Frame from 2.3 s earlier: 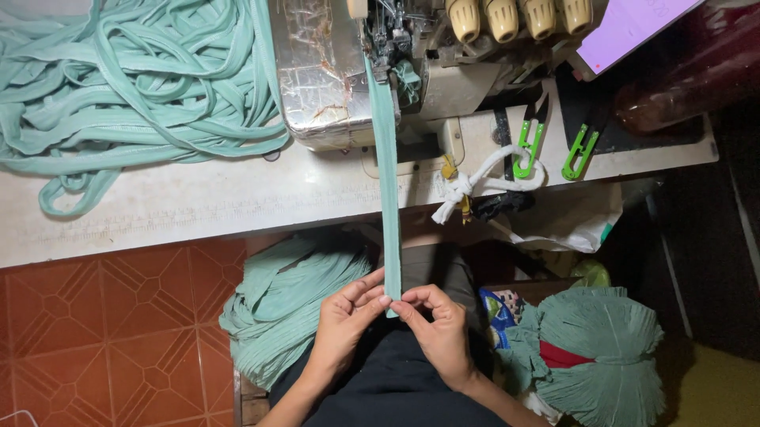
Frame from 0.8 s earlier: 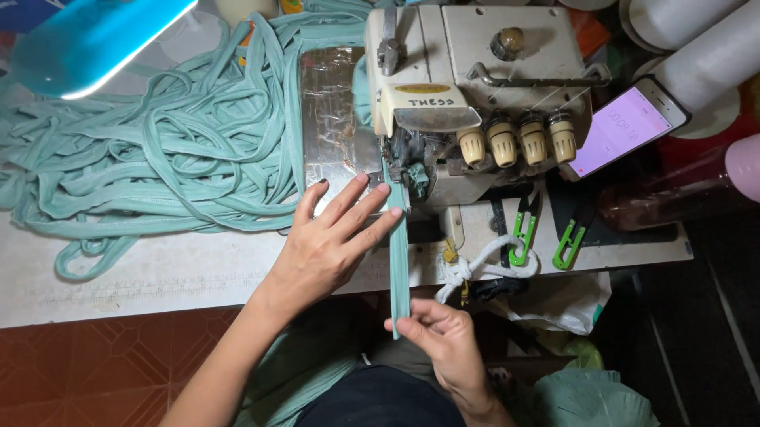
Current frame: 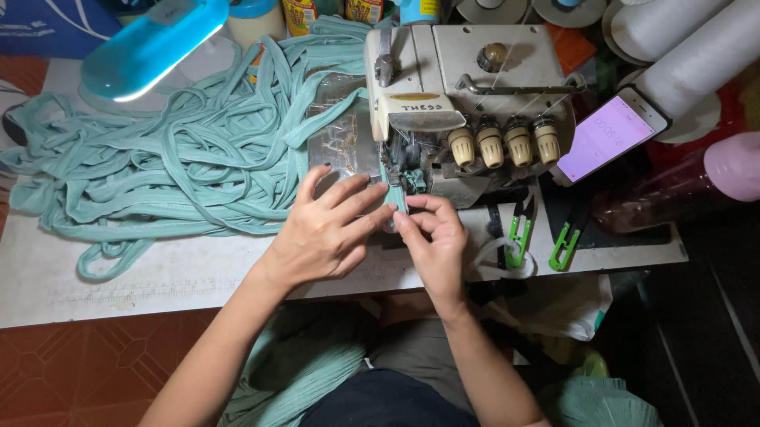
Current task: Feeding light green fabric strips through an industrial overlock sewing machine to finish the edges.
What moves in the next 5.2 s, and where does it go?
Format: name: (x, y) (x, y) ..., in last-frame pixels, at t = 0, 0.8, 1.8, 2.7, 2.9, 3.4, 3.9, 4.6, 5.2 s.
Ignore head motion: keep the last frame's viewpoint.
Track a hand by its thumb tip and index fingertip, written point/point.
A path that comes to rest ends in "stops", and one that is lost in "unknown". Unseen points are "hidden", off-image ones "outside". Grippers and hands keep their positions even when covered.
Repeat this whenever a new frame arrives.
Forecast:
light green fabric strip: (395, 199) (321, 119) (303, 129) stops
light green fabric strip: hidden hidden hidden (270, 355) (251, 348) (301, 334) (352, 316) (384, 234) (399, 234)
left hand: (367, 230)/(393, 209) (324, 136)/(335, 109) (238, 357)/(237, 344) (260, 371)/(250, 361) (233, 360)/(228, 356) (268, 341)/(282, 330) (324, 320)/(314, 309) (363, 172)/(350, 169) (338, 222)/(331, 196)
right hand: (397, 214)/(405, 199) (425, 263)/(422, 254) (401, 295)/(396, 286) (295, 365)/(290, 358) (272, 392)/(263, 363) (323, 354)/(325, 349) (383, 329)/(389, 331) (404, 290)/(398, 263) (433, 306)/(454, 281)

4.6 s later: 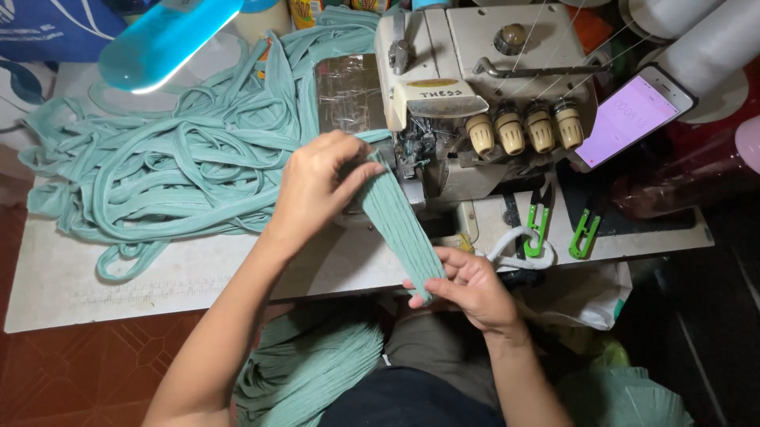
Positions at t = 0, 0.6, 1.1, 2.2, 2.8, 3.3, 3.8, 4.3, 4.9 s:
light green fabric strip: (400, 228) (416, 227) (422, 238) (393, 284) (417, 264) (414, 255) (413, 227) (417, 230) (412, 279)
left hand: (379, 166)/(365, 163) (355, 217)/(348, 192) (341, 197)/(349, 192) (366, 239)/(401, 201) (394, 225)/(401, 173) (383, 235)/(409, 189) (387, 236)/(409, 191) (406, 258)/(418, 209) (407, 418)/(401, 418)
right hand: (423, 284)/(415, 257) (453, 299)/(474, 274) (484, 285)/(493, 283) (390, 349)/(391, 346) (421, 344)/(416, 355) (411, 303)/(409, 309) (409, 236)/(410, 243) (424, 254)/(411, 253) (415, 406)/(417, 396)

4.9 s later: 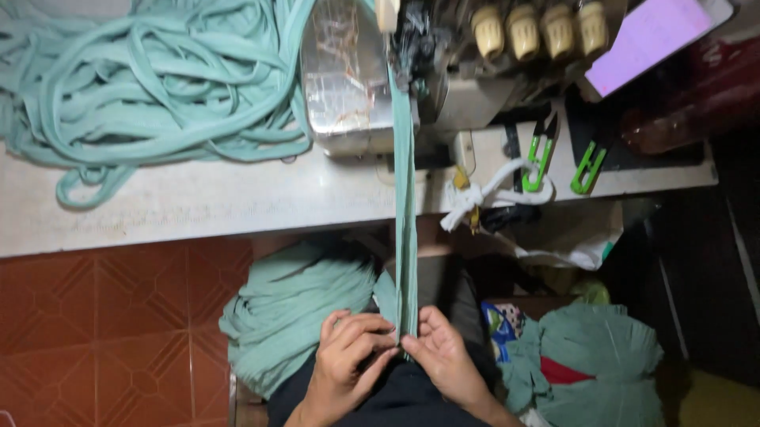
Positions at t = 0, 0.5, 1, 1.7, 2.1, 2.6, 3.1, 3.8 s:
light green fabric strip: (405, 213) (404, 232) (403, 224) (423, 231) (421, 217) (414, 189) (408, 152) (403, 168)
left hand: (396, 347)/(390, 347) (400, 362)/(387, 345) (401, 357)/(398, 355) (378, 162)/(402, 130) (377, 150)/(410, 127) (373, 150)/(410, 125) (404, 169)/(410, 124) (365, 205)/(374, 176)
right hand: (404, 337)/(406, 328) (402, 346)/(397, 331) (410, 348)/(398, 328) (447, 373)/(442, 381) (426, 325)/(423, 334) (414, 256)/(407, 256) (409, 176)/(402, 188) (402, 229)/(391, 215)

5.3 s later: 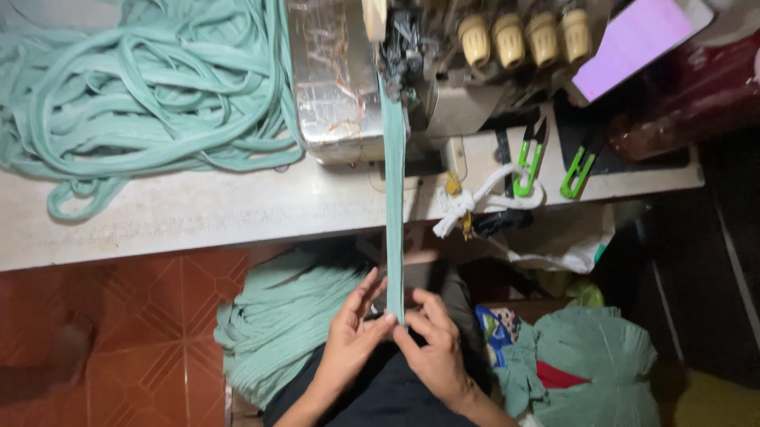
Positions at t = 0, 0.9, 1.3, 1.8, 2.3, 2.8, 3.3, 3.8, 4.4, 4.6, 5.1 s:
light green fabric strip: (394, 202) (405, 206) (399, 180) (395, 132) (394, 110) outside outside (203, 95) (236, 118) stops
left hand: (392, 318)/(376, 273) (362, 138)/(390, 120) (364, 143)/(393, 126) (374, 152)/(394, 129) (356, 134)/(387, 115) (397, 132)/(411, 86) outside (48, 123)/(48, 120) (228, 288)/(235, 282) (259, 283)/(256, 275) (250, 276)/(246, 273)
right hand: (398, 322)/(397, 316) (409, 302)/(410, 307) (405, 244)/(396, 259) (395, 176)/(391, 186) (397, 122)/(396, 158) (419, 139)/(415, 175) (410, 195)/(408, 231) (375, 231)/(381, 259) (356, 281)/(360, 300) (334, 296)/(340, 310) (325, 306)/(329, 314)

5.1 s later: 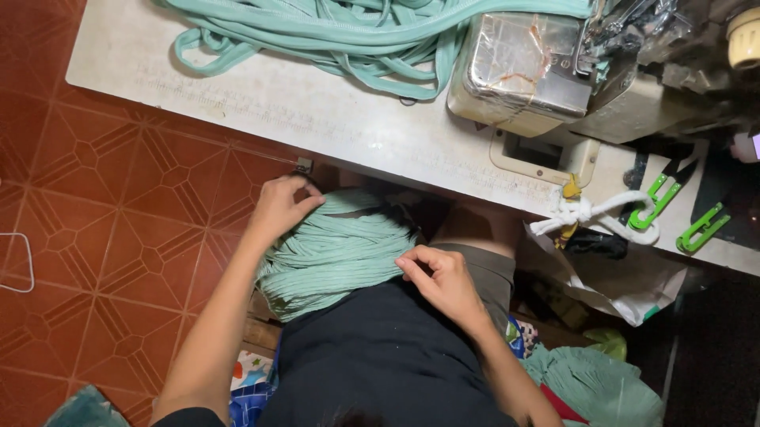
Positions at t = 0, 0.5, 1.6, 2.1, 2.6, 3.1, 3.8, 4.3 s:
light green fabric strip: (338, 204) (328, 228) (335, 206) (321, 228) (288, 276) (251, 267) (250, 276) (336, 285)
left hand: (323, 200)/(319, 196) (321, 236)/(321, 213) (319, 204)/(306, 199) (310, 227)/(310, 219) (194, 295)/(185, 298) (132, 279)/(122, 274) (145, 271)/(143, 280) (317, 300)/(336, 271)
right hand: (400, 260)/(400, 269) (345, 234)/(350, 229) (358, 205)/(360, 186) (329, 230)/(328, 221) (405, 260)/(401, 251) (400, 249)/(404, 245) (385, 260)/(384, 247) (310, 325)/(273, 231)

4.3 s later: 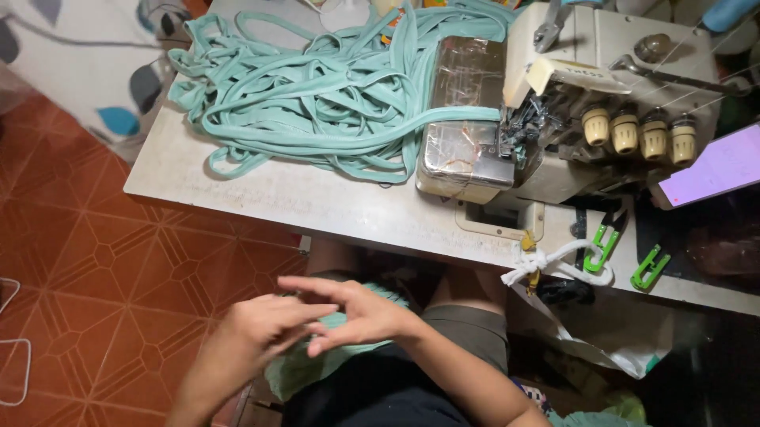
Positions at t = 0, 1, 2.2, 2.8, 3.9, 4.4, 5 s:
light green fabric strip: (332, 321) (504, 212) (497, 200) (470, 225) (503, 213) (509, 184) (478, 239)
left hand: (318, 336)/(332, 309) (485, 129)/(480, 136) (472, 152)/(444, 140) (449, 191)/(491, 160) (483, 195)/(521, 161) (496, 201)/(526, 163) (447, 279)/(469, 260)
right hand: (312, 354)/(283, 281) (521, 267)/(513, 248) (530, 256)/(534, 267) (452, 280)/(463, 287) (490, 258)/(475, 264) (502, 200)/(494, 205) (472, 299)/(460, 301)

